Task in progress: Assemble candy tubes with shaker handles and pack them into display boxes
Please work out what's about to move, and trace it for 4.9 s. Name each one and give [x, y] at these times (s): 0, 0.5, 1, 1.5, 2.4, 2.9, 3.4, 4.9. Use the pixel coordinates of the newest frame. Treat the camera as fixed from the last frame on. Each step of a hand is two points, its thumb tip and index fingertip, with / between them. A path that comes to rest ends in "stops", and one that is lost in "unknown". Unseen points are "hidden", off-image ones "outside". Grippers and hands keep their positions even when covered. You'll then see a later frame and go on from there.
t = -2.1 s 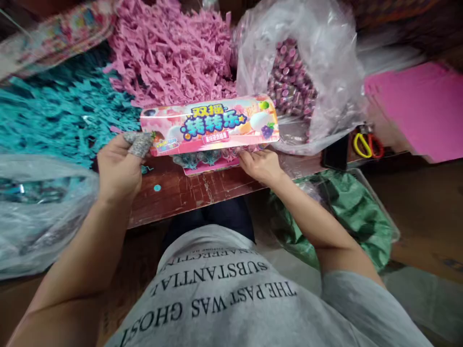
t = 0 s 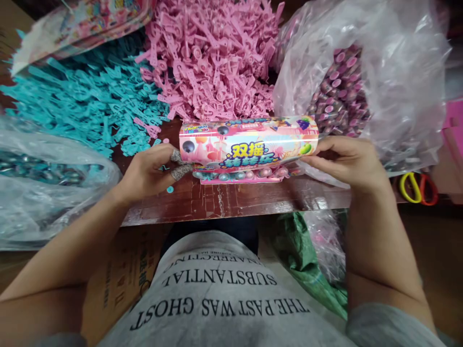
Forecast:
filled colorful candy display box: [247, 148] [246, 149] [247, 150] [247, 152] [239, 147] [239, 147] [240, 149] [240, 156]
left hand: [189, 170]/[180, 170] [184, 169]/[173, 174] [189, 176]/[175, 181] [187, 175]/[184, 180] [197, 177]/[188, 184] [192, 179]/[182, 186] unknown
right hand: [301, 162]/[305, 158] [298, 164]/[300, 164] [299, 163]/[299, 163] [299, 161]/[301, 162] [248, 184]/[240, 175] [246, 179]/[242, 172] [327, 167]/[310, 142] [292, 179]/[305, 150]

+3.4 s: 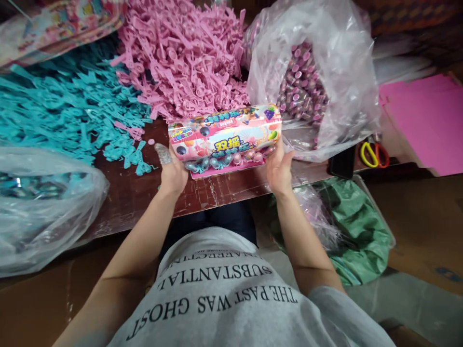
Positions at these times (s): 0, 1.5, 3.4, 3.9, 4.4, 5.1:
filled colorful candy display box: [225, 141] [226, 144] [229, 142] [216, 157] stops
right hand: [300, 144]/[284, 125] [274, 158]/[280, 131] unknown

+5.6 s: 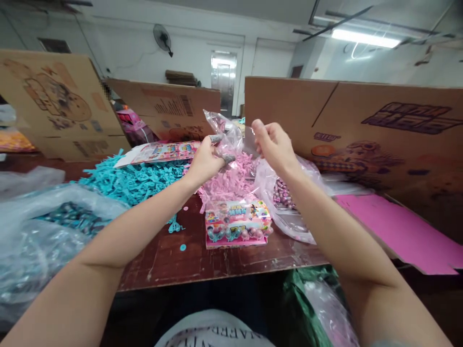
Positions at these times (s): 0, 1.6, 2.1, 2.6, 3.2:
clear plastic wrapping bag: [230, 159] [191, 198] [208, 213] [262, 302] [242, 306]
left hand: [234, 159]/[224, 141] [165, 146]/[171, 152] [190, 154]/[204, 167] [210, 226]/[205, 244] [208, 280]/[207, 271]
right hand: [244, 124]/[253, 139] [272, 197]/[272, 199] [261, 199]/[259, 199] [288, 211]/[287, 225] [267, 273]/[264, 258]

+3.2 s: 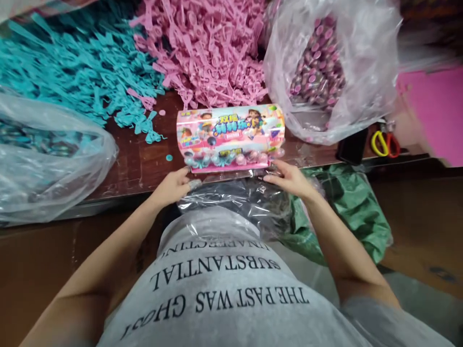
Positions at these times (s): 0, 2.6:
filled colorful candy display box: [231, 138] [229, 149]
clear plastic wrapping bag: [233, 202] [227, 141]
right hand: [262, 177]/[261, 163] [418, 41]/[396, 71]

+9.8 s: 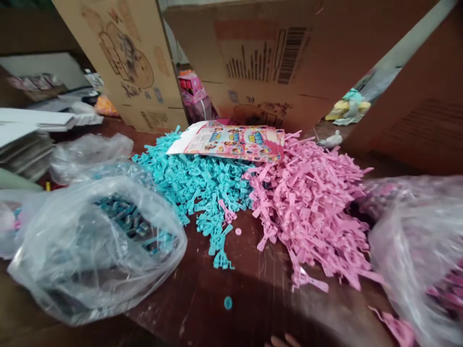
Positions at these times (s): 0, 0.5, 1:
right hand: outside outside outside/[282, 340]

